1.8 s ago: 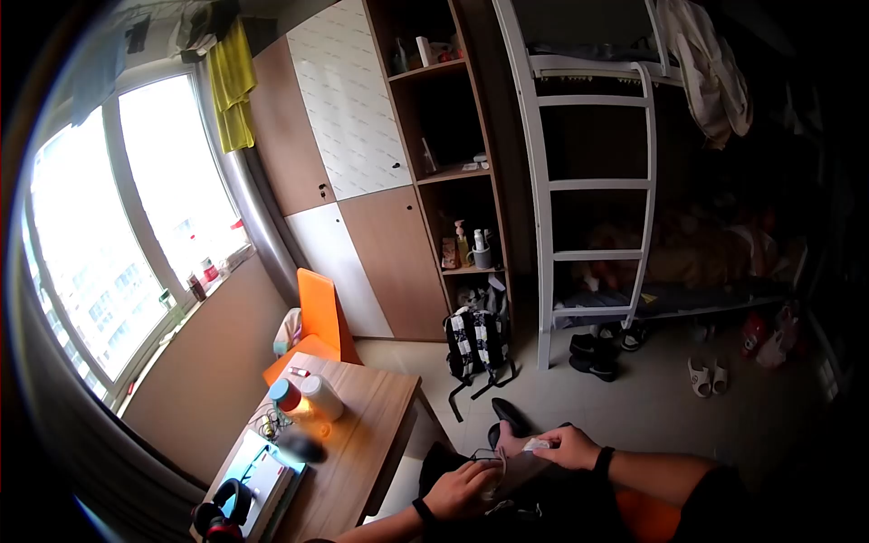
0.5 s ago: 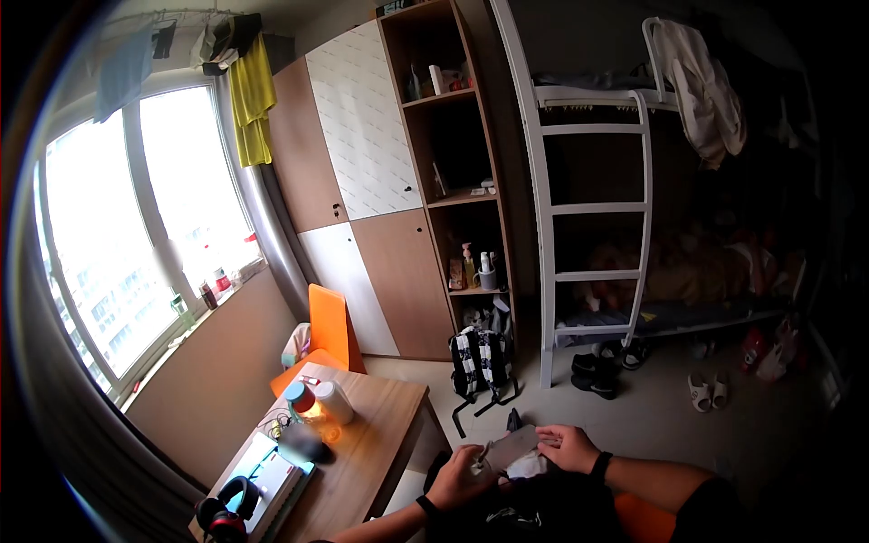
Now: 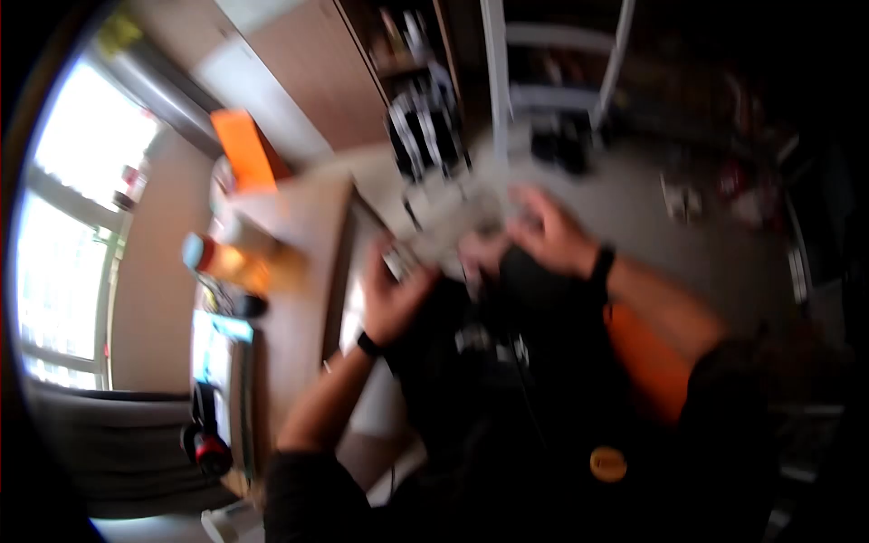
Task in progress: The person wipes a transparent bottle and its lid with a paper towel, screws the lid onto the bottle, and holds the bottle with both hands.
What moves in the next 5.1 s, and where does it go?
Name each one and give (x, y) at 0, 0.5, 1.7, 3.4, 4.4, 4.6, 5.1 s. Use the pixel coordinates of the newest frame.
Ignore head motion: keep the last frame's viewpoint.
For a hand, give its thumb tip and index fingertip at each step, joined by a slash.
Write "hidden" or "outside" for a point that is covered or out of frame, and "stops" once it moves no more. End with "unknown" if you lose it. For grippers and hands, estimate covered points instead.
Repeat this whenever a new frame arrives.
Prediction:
transparent bottle with lid: (445, 233) (410, 217) (415, 222) (293, 306) (327, 290) (335, 257) (322, 248)
white paper towel: (495, 257) (495, 257) (495, 257) hidden (486, 246) (484, 182) (421, 126)
left hand: (431, 267)/(404, 237) (406, 251)/(375, 226) (411, 234)/(369, 221) (296, 313)/(269, 307) (317, 292)/(287, 296) (321, 279)/(291, 271) (323, 278)/(301, 274)
right hand: (510, 228)/(510, 194) (534, 278)/(531, 267) (547, 290)/(551, 297) (491, 287)/(485, 294) (491, 240)/(499, 245) (485, 173)/(487, 177) (436, 130)/(434, 109)

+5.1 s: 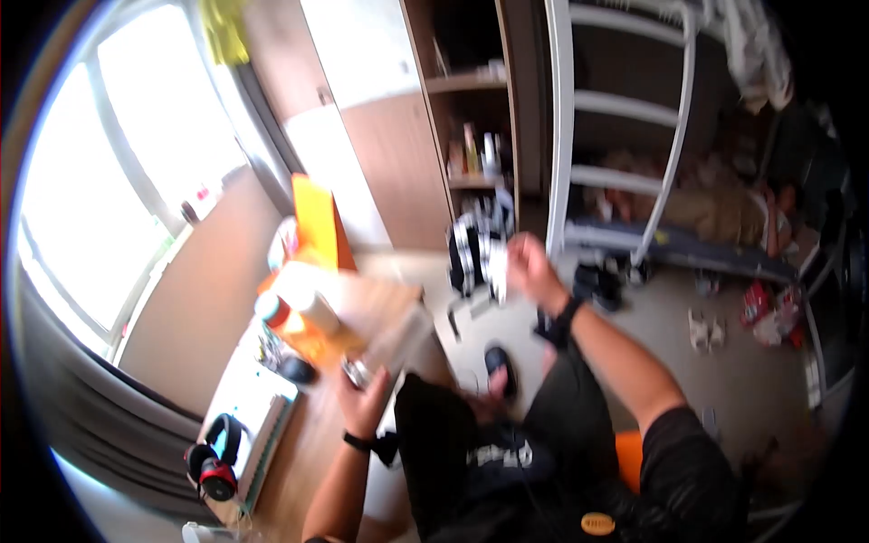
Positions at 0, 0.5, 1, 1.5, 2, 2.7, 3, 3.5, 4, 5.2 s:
transparent bottle with lid: (387, 346) (516, 406) (522, 399) (516, 395) (521, 393) (536, 399) (535, 400) (536, 401) (538, 401) (551, 370)
white paper towel: (498, 269) (507, 332) (514, 407) (507, 396) (512, 392) (515, 400) (519, 397) (513, 405) (518, 404) (497, 416)
left hand: (382, 372)/(362, 362) (494, 437)/(493, 387) (517, 427)/(524, 380) (509, 420)/(505, 380) (501, 411)/(504, 379) (500, 412)/(506, 400) (512, 424)/(519, 413) (496, 415)/(508, 402) (503, 433)/(513, 424) (495, 419)/(493, 411)
right hand: (504, 268)/(506, 250) (516, 354)/(511, 339) (528, 427)/(517, 387) (526, 423)/(516, 373) (527, 422)/(524, 377) (531, 417)/(519, 379) (528, 418)/(519, 376) (529, 416)/(517, 377) (537, 411)/(522, 375) (539, 394)/(546, 335)

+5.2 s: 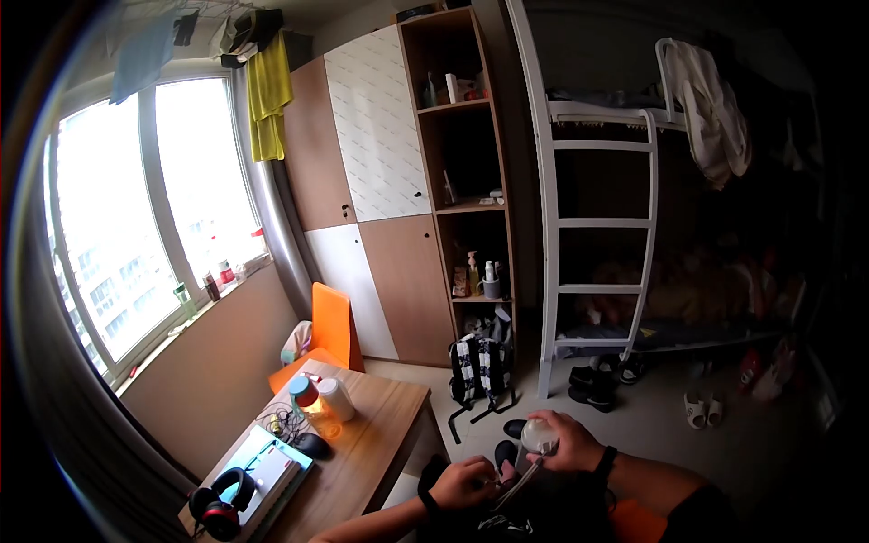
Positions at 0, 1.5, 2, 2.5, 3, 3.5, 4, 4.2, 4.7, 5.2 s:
transparent bottle with lid: (538, 440) (523, 435) (520, 433) (518, 440) (524, 439) (523, 435) (518, 440) stops
white paper towel: (494, 481) (480, 461) (479, 464) (469, 455) (479, 468) (481, 470) (468, 455) (468, 454) (475, 464) (464, 457)
left hand: (493, 485)/(491, 479) (477, 460)/(477, 454) (478, 463)/(477, 458) (469, 457)/(468, 451) (478, 469)/(476, 464) (481, 470)/(478, 465) (472, 458)/(470, 453) (475, 457)/(472, 455) (479, 464)/(476, 457) (473, 458)/(469, 452)
right hand: (530, 461)/(532, 413) (550, 420)/(553, 410) (551, 418)/(553, 403) (542, 438)/(545, 407) (542, 444)/(549, 402) (553, 418)/(555, 398) (543, 426)/(549, 408) (544, 423)/(553, 405) (543, 429)/(551, 408) (538, 434)/(546, 412)

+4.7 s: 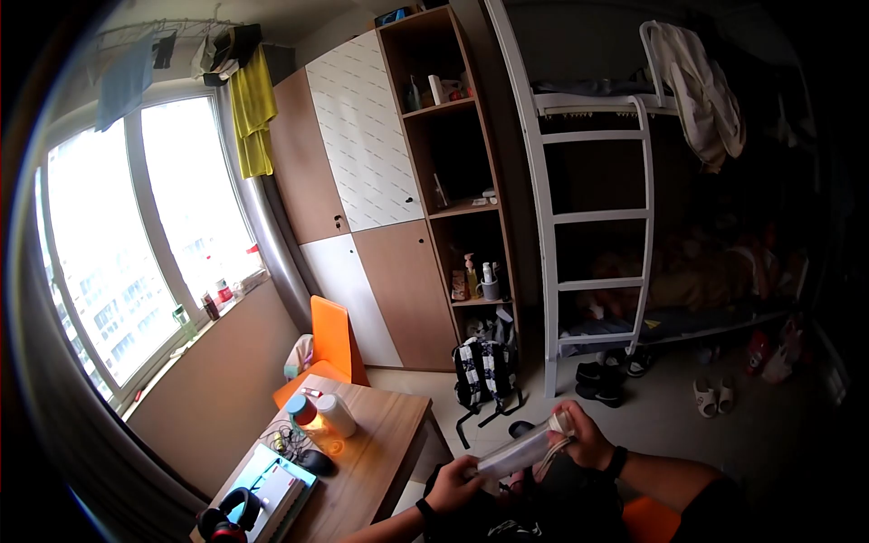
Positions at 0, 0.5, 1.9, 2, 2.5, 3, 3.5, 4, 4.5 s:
transparent bottle with lid: (523, 448) (518, 451) (527, 447) (529, 447) (519, 448) (524, 462) (517, 485) (523, 481) (517, 475)
white paper towel: (479, 475) (467, 468) (483, 474) (486, 476) (469, 462) (498, 476) (497, 478) stops
left hand: (483, 475)/(480, 468) (477, 469)/(472, 462) (481, 473)/(480, 463) (486, 475)/(484, 467) (470, 465)/(470, 457) (494, 492)/(500, 487) (500, 501)/(508, 487) (503, 506)/(509, 497) (499, 496)/(498, 481)
right hand: (546, 438)/(553, 415) (542, 442)/(549, 419) (553, 423)/(559, 425) (556, 418)/(561, 420) (550, 427)/(553, 430) (533, 453)/(540, 437) (517, 467)/(525, 460) (532, 457)/(525, 460) (518, 476)/(520, 457)

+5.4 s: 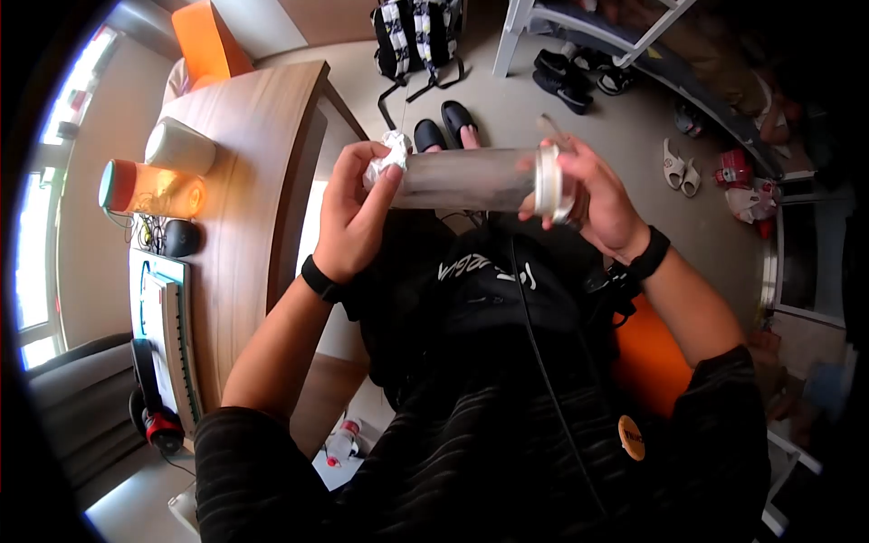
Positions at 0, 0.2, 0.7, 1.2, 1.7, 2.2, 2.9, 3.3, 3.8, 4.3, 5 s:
transparent bottle with lid: (475, 181) (483, 177) (483, 176) (552, 85) (555, 96) (508, 117) (502, 123) (500, 122) (472, 163) (463, 172) (470, 166)
white paper towel: (390, 157) (404, 163) (411, 165) (360, 137) (409, 153) (412, 159) (414, 161) (412, 165) (402, 176) (428, 195) (412, 175)
left hand: (399, 171)/(393, 152) (413, 179)/(406, 158) (407, 184)/(408, 155) (364, 155)/(357, 130) (389, 170)/(384, 146) (391, 167)/(387, 156) (399, 171)/(389, 164) (394, 171)/(387, 171) (401, 182)/(402, 180) (413, 190)/(413, 192) (414, 194)/(405, 177)
right hand: (569, 154)/(537, 149) (566, 139)/(539, 139) (532, 195)/(531, 137) (608, 99)/(568, 120) (582, 109)/(562, 126) (563, 135)/(551, 134) (550, 158)/(542, 141) (557, 142)/(541, 133) (539, 204)/(524, 167) (518, 192)/(508, 166) (526, 194)/(517, 176)

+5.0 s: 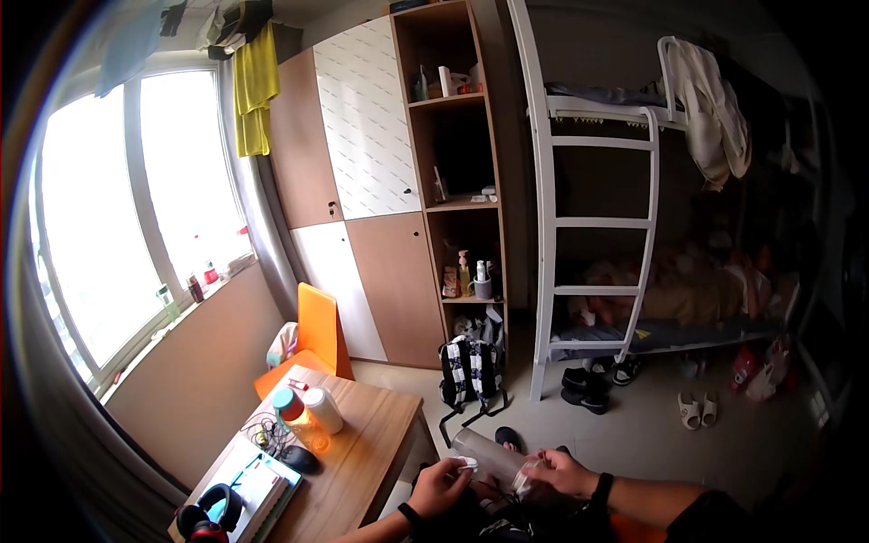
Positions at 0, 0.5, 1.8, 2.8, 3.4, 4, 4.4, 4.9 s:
transparent bottle with lid: (498, 460) (494, 464) (515, 452) (515, 452) (520, 449) (530, 444) (524, 442) (514, 456)
right hand: (526, 469)/(525, 464) (526, 468)/(522, 469) (534, 453)/(533, 454) (531, 458)/(529, 460) (534, 455)/(533, 458) (535, 455)/(536, 456) (542, 444)/(534, 453) (528, 466)/(529, 463)

